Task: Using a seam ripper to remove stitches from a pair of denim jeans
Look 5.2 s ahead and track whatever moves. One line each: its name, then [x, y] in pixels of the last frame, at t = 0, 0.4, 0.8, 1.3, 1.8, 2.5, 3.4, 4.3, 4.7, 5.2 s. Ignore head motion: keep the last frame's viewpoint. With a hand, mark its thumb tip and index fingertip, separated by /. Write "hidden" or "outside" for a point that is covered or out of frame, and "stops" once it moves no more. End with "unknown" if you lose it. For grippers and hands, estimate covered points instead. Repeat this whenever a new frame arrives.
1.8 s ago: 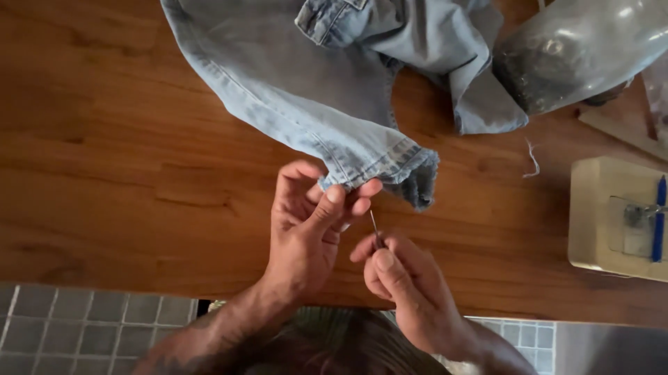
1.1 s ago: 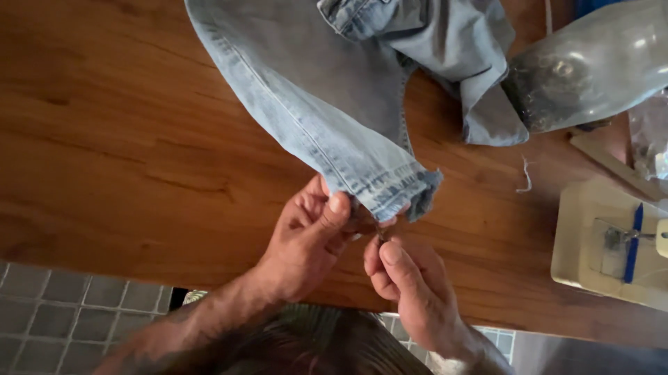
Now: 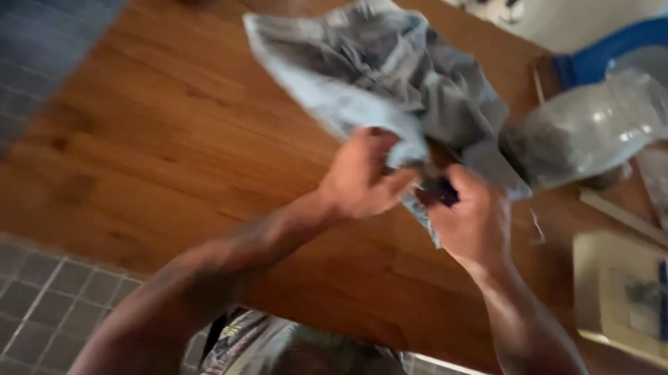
light blue denim jeans: [391, 94] [413, 114] [392, 121] [414, 130] [392, 148] [390, 148] [393, 141] [391, 122] [396, 124] [402, 124]
blue-handled seam ripper snips: [440, 187] [484, 218] [484, 223] [500, 257] [433, 290] [388, 291] [435, 259] [415, 212] stops
left hand: [414, 169]/[402, 165] [460, 191]/[469, 169] [389, 219]/[389, 213] [402, 142]/[434, 131] [357, 206]/[348, 170] [363, 312]/[378, 304] [400, 228]/[412, 218] [395, 174]/[410, 163] [391, 190]/[404, 178] [397, 193]/[412, 183]
right hand: [426, 187]/[440, 185] [445, 215]/[484, 238] [452, 217]/[479, 249] [505, 229]/[503, 283] [420, 288]/[431, 303] [395, 306]/[385, 287] [414, 253]/[441, 275] [424, 216]/[403, 241] [419, 215]/[405, 243] [419, 210]/[408, 243]

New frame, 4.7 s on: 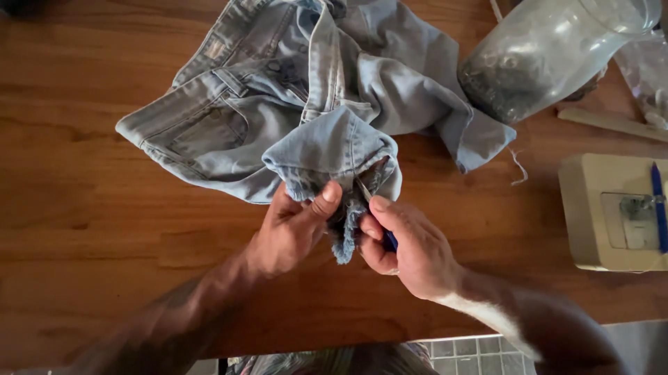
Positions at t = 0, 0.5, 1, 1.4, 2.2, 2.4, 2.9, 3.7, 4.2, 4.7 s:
light blue denim jeans: [324, 106] [328, 108] [327, 105] [330, 103] [329, 107] [330, 107] [332, 107] [313, 112] [311, 111] [301, 116]
blue-handled seam ripper snips: [374, 206] [375, 208] [375, 210] [377, 209] [378, 213] [378, 212] [377, 211] [392, 206] [393, 196] [391, 224]
left hand: [340, 187]/[351, 168] [346, 191]/[360, 174] [343, 195]/[357, 180] [361, 205]/[377, 198] [350, 208]/[360, 212] [351, 209]/[363, 212] [354, 211]/[370, 224] [355, 211]/[370, 220] [356, 207]/[363, 209] [364, 196]/[360, 208]
right hand: [382, 201]/[375, 235] [379, 200]/[375, 240] [381, 204]/[376, 244] [383, 202]/[377, 241] [383, 209]/[382, 249] [382, 208]/[383, 248] [383, 205]/[383, 247] [394, 196]/[393, 235] [384, 222]/[394, 195] [386, 208]/[391, 233]

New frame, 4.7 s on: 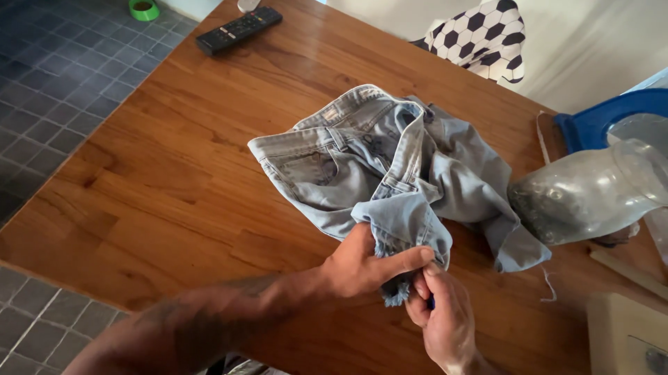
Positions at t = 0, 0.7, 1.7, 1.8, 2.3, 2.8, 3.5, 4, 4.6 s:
light blue denim jeans: [399, 179] [402, 180] [398, 179] [399, 180] [405, 179] [409, 180] [416, 180] stops
blue-handled seam ripper snips: [429, 292] [428, 271] [426, 277] [424, 276] [427, 279] [433, 271] hidden hidden hidden
left hand: [430, 251]/[420, 261] [420, 253]/[419, 246] [423, 258]/[418, 271] [424, 259]/[416, 272] [427, 268]/[416, 268] [419, 246]/[417, 236] [414, 242]/[436, 221] [412, 254]/[441, 239] [415, 255]/[443, 240]
right hand: [428, 276]/[426, 300] [435, 276]/[426, 305] [430, 279]/[418, 307] [429, 280]/[413, 306] [434, 285]/[413, 309] [441, 278]/[424, 300] [435, 272]/[441, 317] [426, 272]/[430, 306] [426, 275]/[430, 309]

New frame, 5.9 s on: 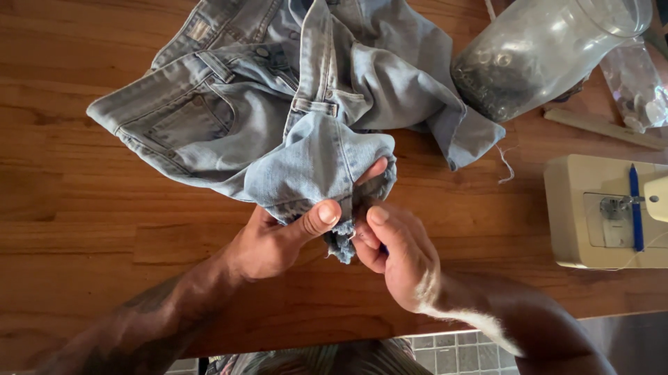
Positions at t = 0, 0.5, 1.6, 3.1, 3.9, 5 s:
light blue denim jeans: [311, 106] [312, 107] [287, 113] [319, 113] [308, 109] [300, 109]
blue-handled seam ripper snips: [372, 221] [366, 209] [385, 207] [483, 168] [468, 151] [462, 187]
left hand: [335, 209]/[373, 166] [341, 217]/[377, 174] [346, 225]/[367, 229] [294, 165]/[318, 148] [361, 241]/[364, 201] [360, 234]/[367, 170]
right hand: [373, 211]/[379, 247] [374, 214]/[379, 249] [381, 220]/[391, 204] [436, 157]/[467, 184] [413, 180]/[408, 142] [408, 183]/[410, 198]

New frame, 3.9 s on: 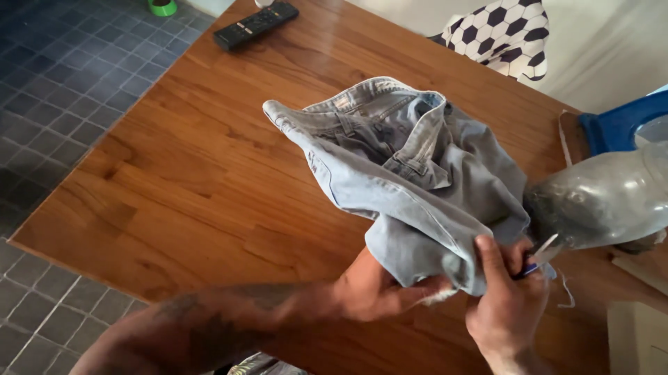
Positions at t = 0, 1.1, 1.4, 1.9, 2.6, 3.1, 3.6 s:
blue-handled seam ripper snips: [538, 258] [528, 287] [508, 252] [491, 253] [439, 266] [445, 264] hidden
left hand: [446, 285]/[454, 258] [443, 283]/[456, 238] [445, 267]/[457, 234] [457, 268]/[453, 255] [433, 247]/[460, 232] [433, 250]/[461, 241] [431, 257]/[456, 240]
right hand: [479, 269]/[485, 234] [475, 268]/[476, 280] [461, 241]/[494, 268] [500, 242]/[478, 264] [448, 270]/[442, 312] [454, 269]/[455, 316] [468, 269]/[466, 308]

